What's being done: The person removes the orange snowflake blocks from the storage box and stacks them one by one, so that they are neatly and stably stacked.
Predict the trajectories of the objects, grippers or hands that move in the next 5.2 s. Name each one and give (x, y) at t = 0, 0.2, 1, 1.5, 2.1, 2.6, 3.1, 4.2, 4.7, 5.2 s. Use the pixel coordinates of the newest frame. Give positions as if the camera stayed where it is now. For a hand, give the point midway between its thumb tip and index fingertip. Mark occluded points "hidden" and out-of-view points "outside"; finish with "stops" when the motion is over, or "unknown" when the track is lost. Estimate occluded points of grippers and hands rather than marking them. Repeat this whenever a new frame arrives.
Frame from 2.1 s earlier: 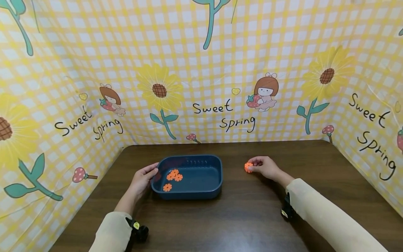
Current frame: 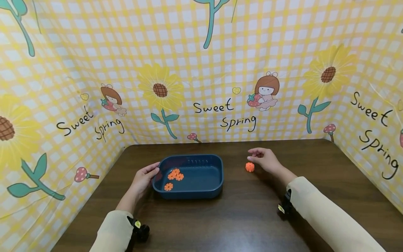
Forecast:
right hand: (240, 155) (236, 153) (199, 153) (181, 159) (170, 167) (171, 174) (170, 177) (171, 180) stops

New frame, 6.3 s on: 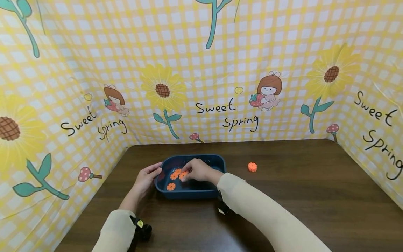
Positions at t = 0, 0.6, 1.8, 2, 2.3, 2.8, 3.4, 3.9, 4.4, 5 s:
orange snowflake block: (184, 176) (191, 163) (231, 154) (238, 154) (247, 155) (253, 160) (253, 164) stops
right hand: (175, 175) (183, 163) (223, 154) (229, 154) (238, 155) (245, 160) (245, 163) stops

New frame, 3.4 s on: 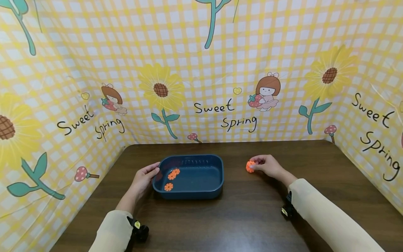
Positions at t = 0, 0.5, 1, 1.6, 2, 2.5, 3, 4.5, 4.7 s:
right hand: (243, 163) (242, 164) (242, 165) (242, 165) (243, 162) (238, 156) (225, 153) (166, 172) (162, 178)

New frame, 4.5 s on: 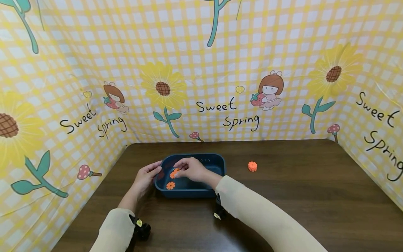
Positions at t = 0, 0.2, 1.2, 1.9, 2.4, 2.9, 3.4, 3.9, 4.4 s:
orange snowflake block: (171, 185) (171, 185) (170, 186) (171, 186) (172, 186) (172, 185) (173, 186) (175, 183) (179, 170)
right hand: (169, 171) (164, 177) (164, 183) (166, 183) (167, 183) (168, 183) (167, 183) (167, 183) (171, 172)

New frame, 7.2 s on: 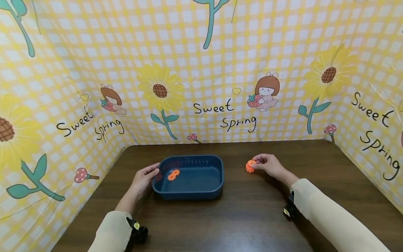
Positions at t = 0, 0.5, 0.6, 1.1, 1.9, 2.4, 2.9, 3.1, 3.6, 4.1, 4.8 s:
right hand: (245, 162) (243, 164) (243, 164) (243, 165) (243, 164) (242, 155) (229, 149) (221, 148) (198, 150) (180, 158) (167, 168)

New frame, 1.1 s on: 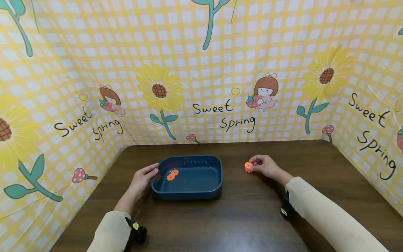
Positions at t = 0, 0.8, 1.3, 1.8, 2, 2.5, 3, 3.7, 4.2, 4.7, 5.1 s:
right hand: (242, 165) (242, 164) (241, 155) (228, 149) (221, 148) (197, 151) (179, 158) (166, 168) (166, 172) stops

